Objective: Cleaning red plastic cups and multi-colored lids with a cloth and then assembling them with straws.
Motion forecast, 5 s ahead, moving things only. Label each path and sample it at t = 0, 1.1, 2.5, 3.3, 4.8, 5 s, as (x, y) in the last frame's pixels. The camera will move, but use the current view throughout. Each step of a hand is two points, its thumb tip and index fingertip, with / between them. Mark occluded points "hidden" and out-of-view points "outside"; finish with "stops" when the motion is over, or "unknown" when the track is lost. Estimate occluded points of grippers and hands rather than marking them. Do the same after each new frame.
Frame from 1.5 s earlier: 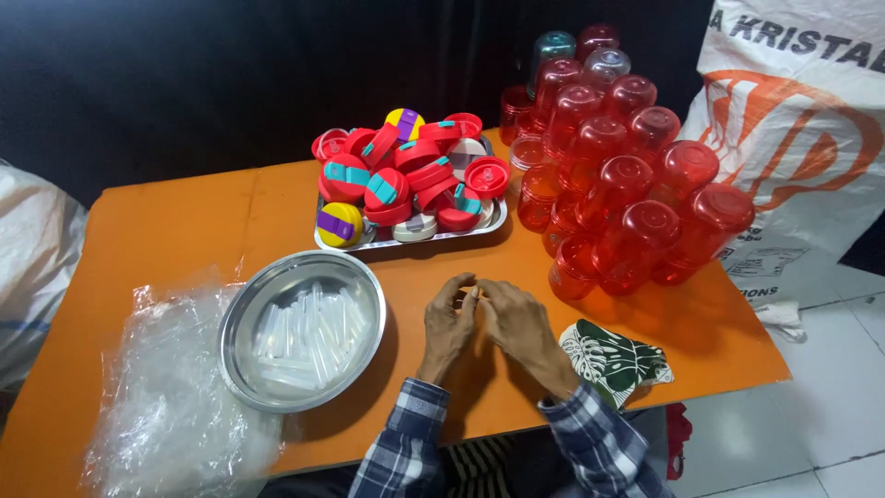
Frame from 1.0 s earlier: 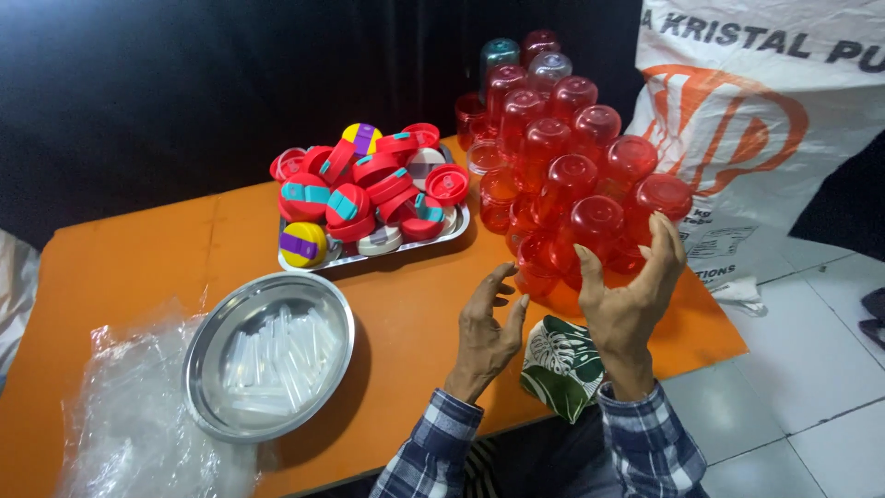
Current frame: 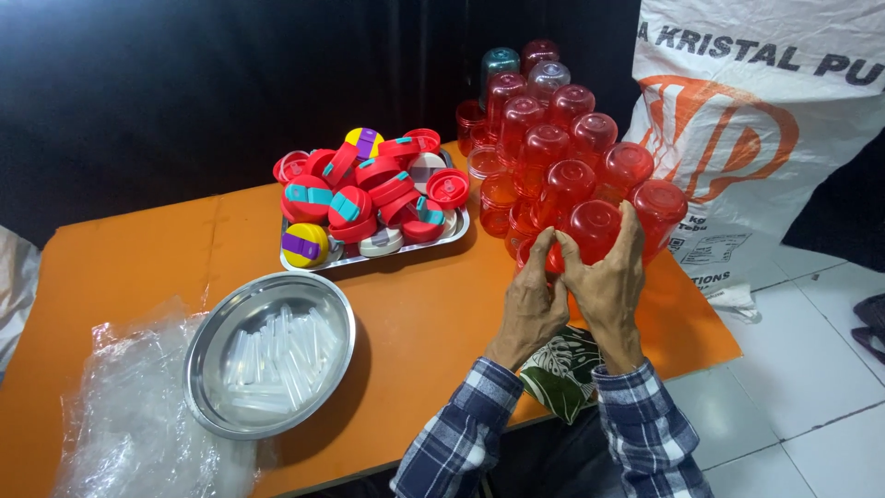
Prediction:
translucent red plastic cup: (589, 238) (401, 314) (423, 379) (419, 382) (413, 378) (412, 377)
green and white leaf-print cloth: (561, 369) (552, 362) (421, 375) (393, 389) (391, 381) (383, 373)
left hand: (556, 278)/(555, 226) (361, 318)/(380, 289) (384, 389)/(390, 322) (396, 357)/(386, 334) (381, 369)/(398, 353) (371, 373)/(392, 352)
right hand: (559, 233)/(625, 197) (535, 371)/(565, 318) (512, 386)/(431, 364) (495, 386)/(404, 367) (382, 492)/(376, 372) (414, 452)/(382, 379)

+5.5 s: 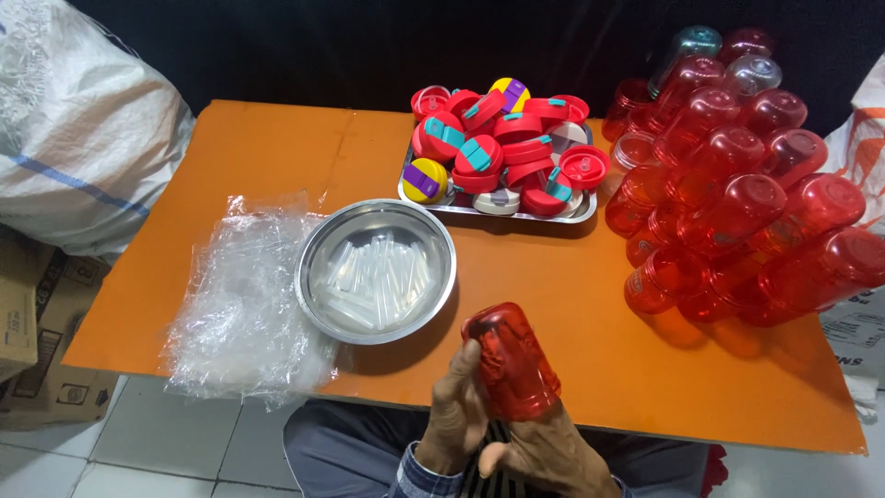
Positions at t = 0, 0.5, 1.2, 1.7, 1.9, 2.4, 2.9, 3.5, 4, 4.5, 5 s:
translucent red plastic cup: (512, 361) (528, 353) (487, 333) (518, 392) (519, 392) (533, 386) (496, 351) (517, 359) (523, 357) (532, 367) (517, 354)
green and white leaf-print cloth: (510, 353) (529, 352) (637, 381) (518, 338) (533, 344) (537, 319) (518, 369) (549, 339) (548, 342) (559, 343) (550, 321)
left hand: (474, 344)/(507, 328) (514, 343)/(525, 329) (452, 318)/(494, 300) (512, 361)/(526, 343) (507, 368)/(532, 330) (524, 373)/(540, 342) (467, 333)/(514, 315) (499, 329)/(498, 310) (506, 325)/(502, 305) (498, 339)/(516, 301) (482, 324)/(504, 309)
right hand: (556, 418)/(513, 351) (497, 402)/(507, 365) (638, 387)/(635, 383) (538, 352)/(510, 331) (544, 372)/(530, 345) (572, 328)/(540, 311) (507, 406)/(522, 376) (532, 359)/(543, 329) (544, 356)/(552, 328) (536, 363)/(533, 347) (522, 349)/(532, 300)

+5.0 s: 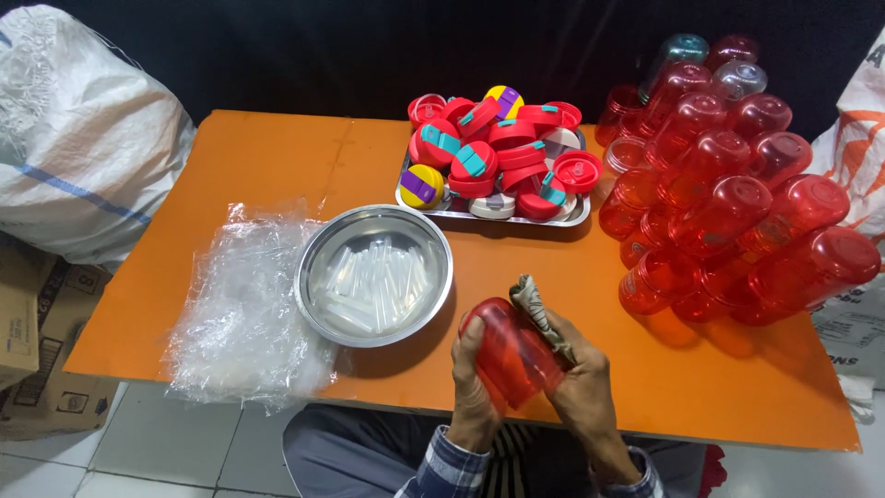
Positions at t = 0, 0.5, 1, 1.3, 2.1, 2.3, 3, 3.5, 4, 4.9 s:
translucent red plastic cup: (510, 353) (506, 325) (511, 340) (503, 338) (506, 339) (505, 339) (511, 334) (541, 318) (579, 266) (578, 264)
green and white leaf-print cloth: (541, 318) (530, 379) (523, 404) (531, 429) (618, 371) (607, 369) (599, 365) stops
left hand: (476, 323)/(497, 309) (463, 295)/(481, 311) (481, 306)/(499, 313) (465, 306)/(493, 310) (470, 307)/(492, 304) (469, 308)/(488, 304) (476, 303)/(505, 303) (503, 279)/(535, 286) (550, 293)/(543, 260) (550, 303)/(544, 266)
right hand: (515, 348)/(525, 300) (548, 401)/(529, 369) (542, 407)/(517, 356) (528, 405)/(525, 398) (624, 362)/(643, 336) (614, 361)/(629, 339) (527, 371)/(554, 308) (510, 340)/(544, 278) (550, 266)/(589, 252) (543, 269)/(609, 249)

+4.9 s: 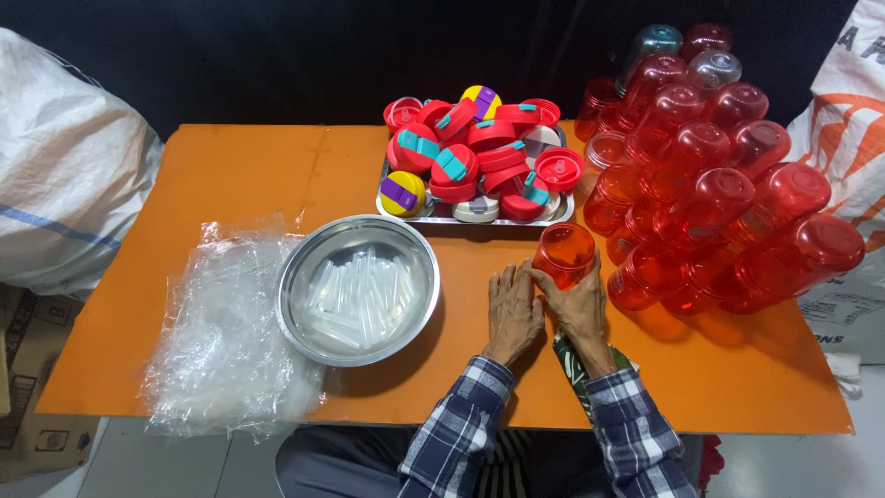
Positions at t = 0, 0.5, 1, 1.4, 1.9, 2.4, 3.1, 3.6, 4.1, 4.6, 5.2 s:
translucent red plastic cup: (564, 259) (558, 233) stops
red lid with teal flap: (526, 198) (526, 198) (526, 198) (526, 198) (526, 198) (526, 198) (524, 191) (520, 208) (510, 211) (503, 212) (507, 249)
left hand: (539, 299)/(531, 263) (524, 293)/(511, 262) (504, 262)/(497, 239) (501, 237)/(495, 214) (502, 222)/(493, 195) (516, 224)/(504, 199) (511, 212)/(498, 201) (509, 197)/(500, 206) (500, 201)/(485, 210) (487, 210)/(476, 208) (497, 254)/(482, 221)
right hand: (529, 267)/(593, 241) (544, 312)/(582, 284) (539, 238)/(550, 238) (533, 196)/(541, 179) (502, 176)/(524, 146) (522, 185)/(529, 180) (515, 170)/(533, 173) (507, 185)/(530, 190) (505, 153)/(516, 178) (495, 180)/(505, 188) (506, 238)/(510, 213)

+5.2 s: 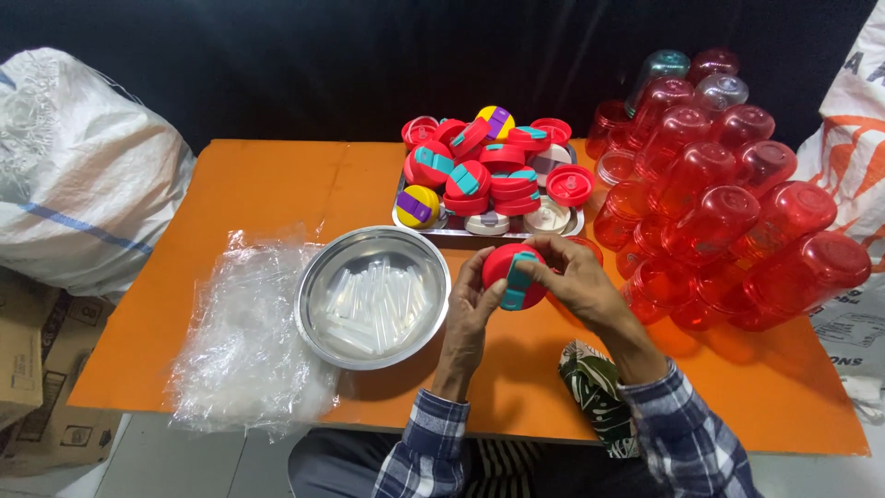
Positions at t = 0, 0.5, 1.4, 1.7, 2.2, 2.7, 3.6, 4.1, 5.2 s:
green and white leaf-print cloth: (597, 393) (597, 393) (597, 393) (597, 393) (597, 393) (597, 393) (597, 393) (597, 393) (584, 362)
red lid with teal flap: (516, 277) (506, 306) (502, 333) (510, 334) (512, 338) (517, 344) (506, 344) (512, 338) (497, 314)
left hand: (506, 283)/(492, 248) (519, 306)/(497, 271) (463, 302)/(489, 284) (478, 304)/(506, 294) (492, 305)/(518, 308) (498, 307)/(520, 329) (517, 338)/(505, 315) (493, 317)/(505, 302) (457, 295)/(491, 291)
right hand: (515, 266)/(519, 241) (516, 299)/(516, 278) (510, 323)/(506, 295) (524, 311)/(519, 281) (521, 333)/(520, 297) (523, 342)/(524, 308) (522, 339)/(518, 318) (524, 326)/(519, 298) (586, 384)/(587, 349)

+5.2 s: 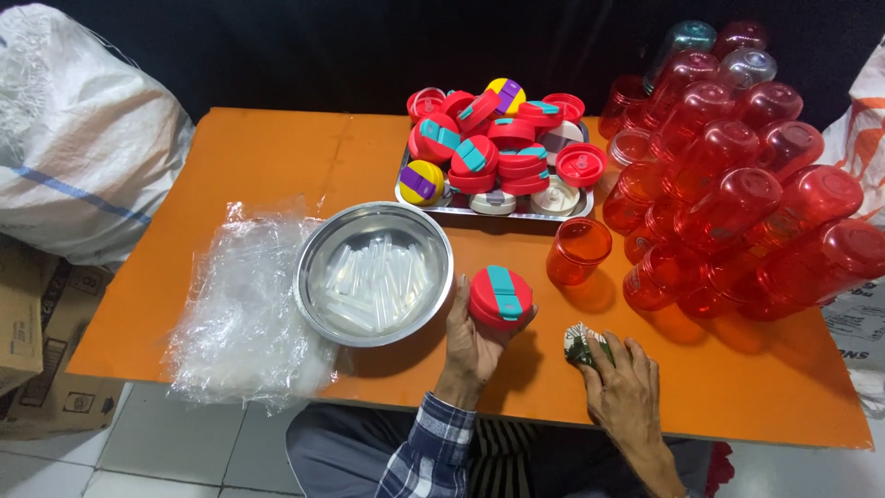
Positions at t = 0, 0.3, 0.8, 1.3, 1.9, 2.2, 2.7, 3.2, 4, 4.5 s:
green and white leaf-print cloth: (589, 350) (596, 339) (561, 345) (481, 335) (509, 338) (525, 306) (501, 305) (503, 338) (525, 311) (521, 312)
red lid with teal flap: (501, 299) (496, 299) (502, 308) (516, 318) (507, 348) (502, 326) (514, 355) (517, 361) (517, 337) (509, 335)
left hand: (460, 277)/(495, 275) (452, 281)/(496, 275) (456, 284)/(499, 280) (475, 296)/(531, 303) (468, 316)/(522, 308) (456, 304)/(517, 278) (475, 311)/(507, 280) (474, 320)/(519, 302) (467, 314)/(520, 291) (475, 328)/(537, 309)
right hand: (588, 371)/(591, 337) (599, 351)/(594, 337) (571, 357)/(579, 318) (502, 365)/(501, 329) (517, 362)/(511, 333) (546, 332)/(544, 295) (529, 315)/(503, 287) (530, 358)/(509, 328) (542, 308)/(521, 286) (548, 331)/(536, 304)

